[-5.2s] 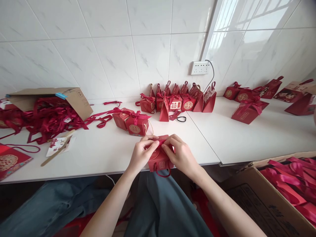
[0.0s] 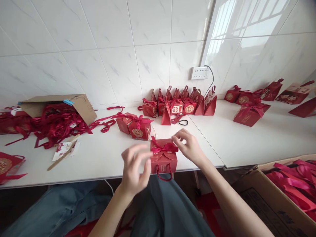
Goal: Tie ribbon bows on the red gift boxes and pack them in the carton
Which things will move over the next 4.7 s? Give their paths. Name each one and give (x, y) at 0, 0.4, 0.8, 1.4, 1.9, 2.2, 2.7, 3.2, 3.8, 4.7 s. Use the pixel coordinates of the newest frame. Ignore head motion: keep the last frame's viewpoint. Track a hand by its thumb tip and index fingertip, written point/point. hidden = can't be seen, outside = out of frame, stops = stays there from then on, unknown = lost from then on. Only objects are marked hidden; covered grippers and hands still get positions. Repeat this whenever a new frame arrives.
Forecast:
left hand: (149, 157)/(150, 153) (155, 149)/(151, 153) (154, 151)/(151, 154) (155, 151)/(165, 148) (155, 151)/(167, 146) (156, 151)/(166, 144) (156, 152)/(159, 138) (154, 149)/(149, 158) (152, 150)/(148, 158) (153, 153)/(163, 149)
right hand: (172, 137)/(175, 144) (152, 146)/(157, 149) (157, 138)/(155, 139) (174, 141)/(179, 150) (163, 131)/(166, 132) (167, 157)/(168, 152) (171, 144)/(176, 153) (172, 145)/(176, 154) (174, 145)/(180, 154) (155, 141)/(156, 143)

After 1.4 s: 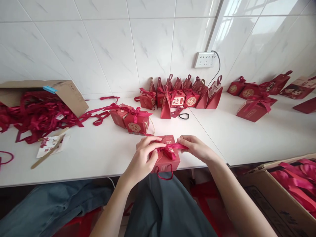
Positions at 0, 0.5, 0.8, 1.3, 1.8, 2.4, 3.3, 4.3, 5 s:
left hand: (154, 149)/(166, 146) (154, 149)/(168, 143) (155, 149)/(167, 141) (156, 150)/(159, 135) (153, 148)/(148, 157) (151, 148)/(146, 157) (152, 152)/(163, 147) (152, 154)/(168, 147) (153, 155)/(167, 148)
right hand: (176, 139)/(180, 148) (164, 127)/(167, 127) (168, 158)/(169, 151) (174, 142)/(178, 151) (174, 143)/(178, 152) (176, 143)/(182, 152) (155, 138)/(156, 140) (165, 130)/(168, 140) (161, 124)/(163, 127)

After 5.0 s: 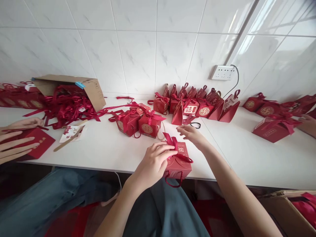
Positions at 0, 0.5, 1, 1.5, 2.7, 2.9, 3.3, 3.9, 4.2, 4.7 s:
red gift box with ribbon bow: (177, 162) (176, 161) (173, 158) (175, 160) (173, 160) (171, 155) (173, 157) (169, 157) (164, 161) (161, 169)
left hand: (165, 157)/(178, 153) (164, 156)/(178, 152) (162, 150)/(159, 153) (166, 151)/(157, 160) (136, 142)/(142, 143) (123, 147)/(130, 151) (149, 149)/(156, 147) (157, 144)/(157, 144) (149, 149)/(149, 150) (150, 156)/(150, 157)
right hand: (175, 129)/(175, 132) (170, 131)/(173, 136) (187, 159)/(194, 167) (190, 150)/(192, 155) (204, 151)/(209, 143) (214, 149)/(212, 147) (182, 175)/(190, 145) (177, 169)/(180, 139) (173, 174)/(172, 141) (171, 183)/(167, 145)

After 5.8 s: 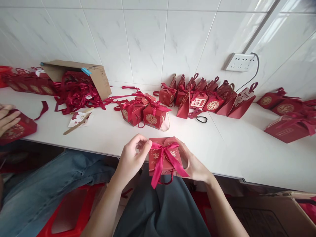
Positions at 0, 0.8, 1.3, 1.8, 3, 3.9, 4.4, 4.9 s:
red gift box with ribbon bow: (164, 159) (169, 152) (165, 153) (171, 153) (184, 158) (187, 157) (278, 165) (275, 174)
left hand: (151, 141)/(147, 148) (170, 165)/(177, 164) (170, 171)/(176, 170) (177, 176)/(182, 176) (189, 183)/(196, 185) (154, 137)/(155, 138) (181, 144)/(181, 140) (183, 145)/(182, 144)
right hand: (172, 174)/(172, 138) (172, 170)/(185, 138) (165, 170)/(181, 137) (172, 171)/(191, 138) (185, 175)/(208, 144) (190, 176)/(216, 145) outside/(276, 153) (266, 196)/outside

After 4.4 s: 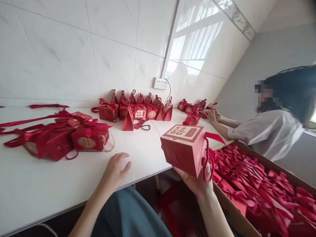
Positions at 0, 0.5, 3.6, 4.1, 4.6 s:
red gift box with ribbon bow: (184, 149) (185, 156) hidden hidden (212, 152)
left hand: (130, 160)/(130, 156) (131, 161)/(131, 160) (136, 189)/(142, 164) (131, 187)/(141, 164) (130, 180)/(140, 162)
right hand: (206, 157)/(183, 142) (186, 173)/(207, 150) unknown

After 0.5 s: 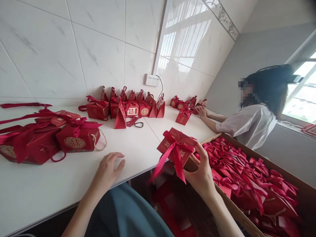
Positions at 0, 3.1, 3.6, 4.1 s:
red gift box with ribbon bow: (177, 149) hidden hidden (201, 144)
left hand: (124, 159)/(124, 158) (130, 186)/(136, 161) (126, 185)/(135, 161) (124, 178)/(134, 159)

